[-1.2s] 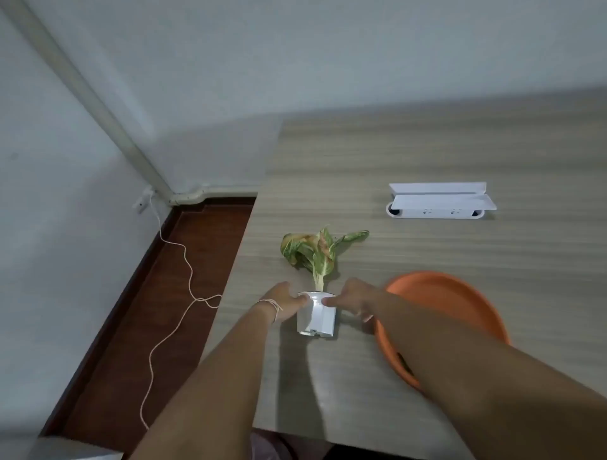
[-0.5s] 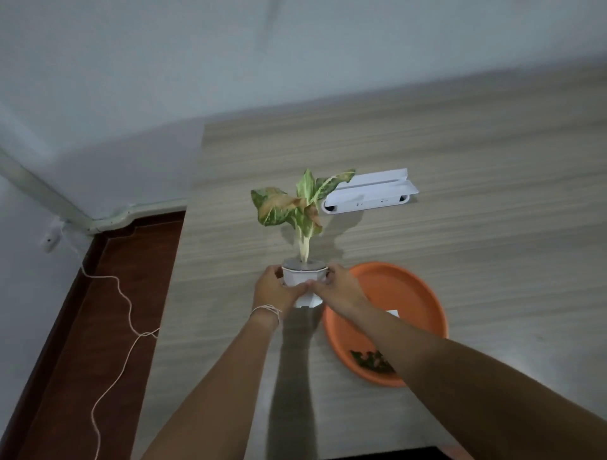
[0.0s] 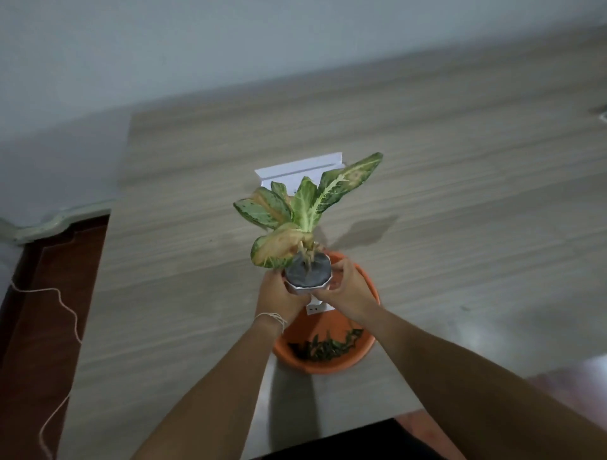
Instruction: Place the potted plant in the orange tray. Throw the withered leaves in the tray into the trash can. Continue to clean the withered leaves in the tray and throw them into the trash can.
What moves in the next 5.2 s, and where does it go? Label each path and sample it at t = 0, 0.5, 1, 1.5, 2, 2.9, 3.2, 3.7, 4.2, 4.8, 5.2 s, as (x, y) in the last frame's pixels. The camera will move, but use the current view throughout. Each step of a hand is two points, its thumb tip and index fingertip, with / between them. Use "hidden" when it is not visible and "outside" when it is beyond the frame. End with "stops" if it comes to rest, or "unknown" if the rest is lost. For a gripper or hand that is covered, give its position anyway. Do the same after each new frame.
leafy plant in white pot: (306, 242) (306, 259) stops
bunch of withered leaves: (309, 350) (309, 350) (307, 343) (305, 336) (249, 339) outside outside hidden hidden hidden hidden
bunch of withered leaves: (337, 347) (337, 347) (318, 347) (317, 333) (314, 335) outside outside outside stops
small clump of withered leaves: hidden hidden hidden hidden hidden hidden hidden hidden (338, 340) (338, 340) (328, 350)
left hand: (307, 296)/(305, 278) (302, 332)/(296, 314) unknown
right hand: (308, 293)/(329, 270) (327, 323)/(335, 305) (317, 354)/(316, 340) (327, 336)/(323, 337) (304, 342)/(296, 343) outside outside outside (211, 433)/(209, 429) (346, 348)/(332, 334) (328, 353)/(327, 344)

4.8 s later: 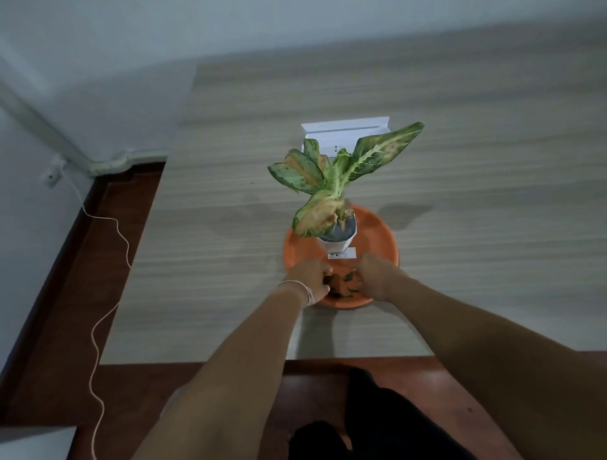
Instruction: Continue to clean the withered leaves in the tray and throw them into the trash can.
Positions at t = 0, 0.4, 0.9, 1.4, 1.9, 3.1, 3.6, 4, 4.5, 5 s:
small clump of withered leaves: (334, 288) (333, 290) (327, 279) (257, 280) (94, 428) hidden hidden hidden hidden hidden
small clump of withered leaves: (351, 279) (341, 288) (348, 272) (301, 281) (120, 390) hidden hidden hidden hidden hidden
withered leaf scraps: hidden hidden hidden hidden (316, 276) (316, 276) (317, 276) (300, 280) (280, 284) (259, 288)
withered leaf scraps: hidden hidden (352, 293) (352, 293) (352, 293) (352, 293) (352, 293) (344, 288) (348, 286) (284, 284)
left hand: (327, 287)/(330, 272) (323, 286)/(327, 283) (319, 275)/(324, 276) (246, 289)/(250, 285) (81, 449)/(81, 441) (155, 348)/(159, 341) (314, 285)/(319, 277) (316, 281)/(321, 277) (318, 276)/(323, 279) (251, 294)/(255, 290)
right hand: (358, 286)/(348, 274) (341, 287)/(341, 281) (353, 275)/(352, 282) (305, 287)/(304, 293) (121, 395)/(122, 400) (227, 315)/(225, 317) (371, 285)/(365, 287) (354, 286)/(348, 286) (353, 286)/(353, 292) (289, 285)/(283, 287)

